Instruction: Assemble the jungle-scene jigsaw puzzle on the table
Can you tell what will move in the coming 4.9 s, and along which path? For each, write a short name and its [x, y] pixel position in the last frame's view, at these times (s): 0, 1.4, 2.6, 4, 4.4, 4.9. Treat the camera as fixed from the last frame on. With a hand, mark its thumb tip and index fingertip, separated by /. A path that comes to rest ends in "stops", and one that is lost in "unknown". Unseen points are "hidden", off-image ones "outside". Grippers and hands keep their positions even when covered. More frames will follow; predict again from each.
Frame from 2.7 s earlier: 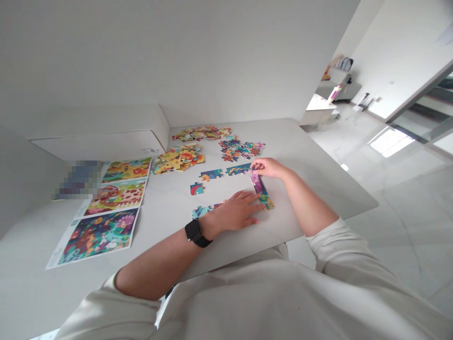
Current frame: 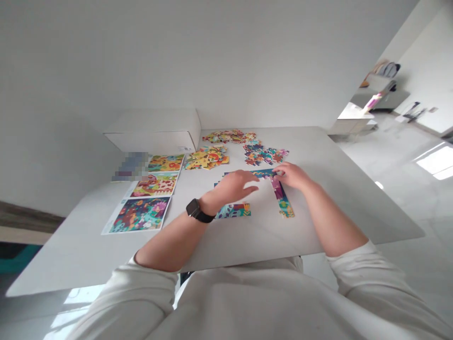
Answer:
left hand: [256, 189]/[258, 183] [220, 162]/[220, 169] [220, 163]/[220, 170] [268, 160]/[268, 156] [265, 158]/[269, 153] [259, 152]/[261, 148]
right hand: [274, 177]/[271, 174] [274, 168]/[272, 164] [284, 159]/[286, 152] [274, 162]/[276, 153] [281, 161]/[278, 151] [296, 155]/[292, 146]

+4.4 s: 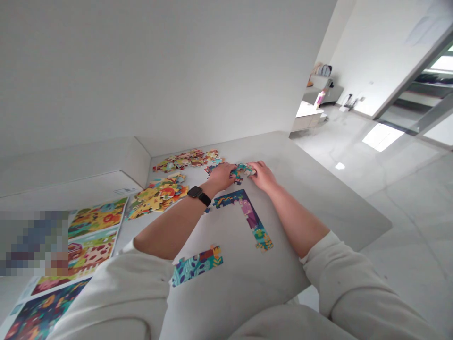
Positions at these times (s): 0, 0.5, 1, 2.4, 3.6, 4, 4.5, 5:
white and teal puzzle piece: [251, 171] [258, 165] [257, 160] [231, 222] [252, 249] [252, 247] [251, 249] [249, 250]
teal leafy puzzle strip: [198, 264] [198, 264] [198, 264] [198, 264] [198, 264] [198, 264] [198, 264] [201, 278]
left hand: [233, 177]/[237, 170] [225, 173]/[226, 167] [195, 197]/[196, 190] [216, 273]/[220, 258] [249, 253]/[253, 244] [250, 253]/[255, 244] [249, 255]/[255, 245] [208, 284]/[212, 265]
right hand: [251, 176]/[246, 165] [264, 167]/[258, 159] [256, 164]/[257, 156] [234, 217]/[240, 213] [258, 220]/[262, 221] [259, 224]/[261, 223] [261, 226]/[262, 225] [261, 243]/[254, 233]

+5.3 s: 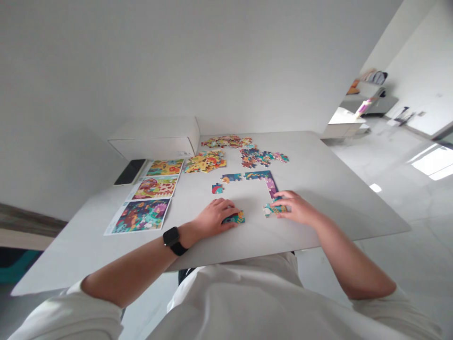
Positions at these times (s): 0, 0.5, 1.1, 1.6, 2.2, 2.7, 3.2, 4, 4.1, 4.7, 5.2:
navy corner puzzle piece: hidden hidden hidden hidden hidden hidden [270, 155] [257, 149] [252, 150] [232, 162] [231, 169]
left hand: [237, 225]/[240, 212] [241, 220]/[243, 211] [239, 202]/[242, 197] [224, 159]/[225, 161] [238, 155]/[240, 155] [249, 175]/[252, 173] [244, 171]/[246, 169] [228, 152]/[230, 149] [225, 154]/[227, 151] [227, 163]/[226, 165] [228, 164]/[228, 167]
right hand: [276, 216]/[271, 207] [277, 216]/[272, 208] [278, 205]/[271, 197] [276, 172]/[272, 165] [269, 161]/[267, 155] [276, 157]/[273, 153] [268, 160]/[268, 154] [258, 152]/[261, 147] [254, 154]/[255, 146] [234, 161]/[236, 160] [234, 168]/[234, 166]

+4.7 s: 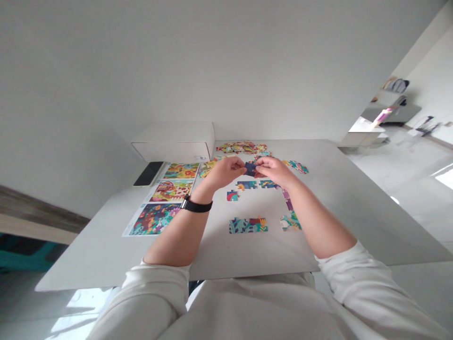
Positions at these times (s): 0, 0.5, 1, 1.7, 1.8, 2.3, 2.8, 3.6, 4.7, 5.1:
navy corner puzzle piece: [251, 169] [248, 176] [248, 176] [234, 176] [232, 179] [231, 185] [230, 187] [231, 186] [225, 187] hidden
left hand: [246, 171]/[244, 172] [246, 171]/[246, 174] [242, 169]/[244, 169] [231, 174]/[229, 173] [229, 176]/[227, 176] [227, 184]/[228, 183] [227, 184]/[227, 184] [229, 188]/[229, 183] [225, 184]/[225, 179] [241, 188]/[243, 181]
right hand: [252, 169]/[254, 168] [251, 176]/[251, 173] [252, 178]/[254, 175] [251, 181]/[251, 180] [250, 188]/[248, 186] [243, 207]/[241, 205] [242, 207]/[235, 200] [242, 207]/[232, 200] [269, 178]/[264, 171] [264, 187]/[258, 178]

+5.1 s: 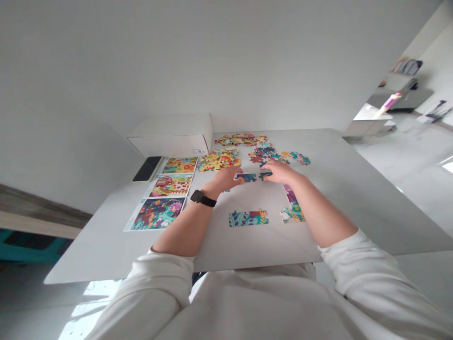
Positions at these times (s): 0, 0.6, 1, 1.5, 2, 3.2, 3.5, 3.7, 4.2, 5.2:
left hand: [240, 181]/[243, 174] [240, 181]/[243, 175] [244, 180]/[246, 177] [244, 180]/[247, 179] [244, 181]/[247, 181] [224, 186]/[226, 179] [226, 170]/[225, 168] [223, 150]/[218, 161] [230, 146]/[223, 159] [233, 142]/[223, 151]
right hand: [264, 179]/[258, 171] [257, 180]/[250, 172] [260, 179]/[254, 173] [260, 179]/[256, 177] [260, 180]/[256, 179] [260, 180]/[255, 176] [259, 175]/[255, 173] [267, 158]/[262, 157] [287, 150]/[285, 149] [274, 157]/[272, 153]

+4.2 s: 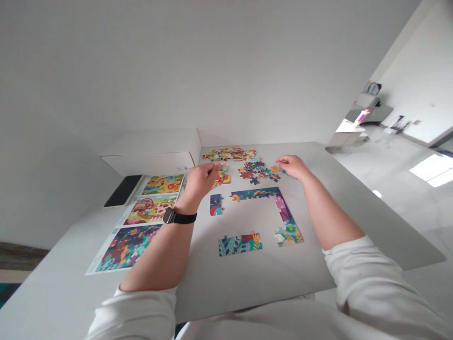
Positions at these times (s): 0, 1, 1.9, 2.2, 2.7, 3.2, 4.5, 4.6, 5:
left hand: [219, 165]/[211, 178] [222, 160]/[212, 169] [235, 171]/[235, 172] [246, 173]/[242, 167] [241, 175]/[240, 173] [244, 172]/[243, 169] [251, 177]/[244, 175] stops
right hand: [277, 164]/[275, 163] [264, 171]/[263, 167] [260, 165]/[259, 161] [255, 174]/[251, 170] [258, 171]/[250, 167] [259, 169]/[251, 165] [253, 174]/[250, 169] stops

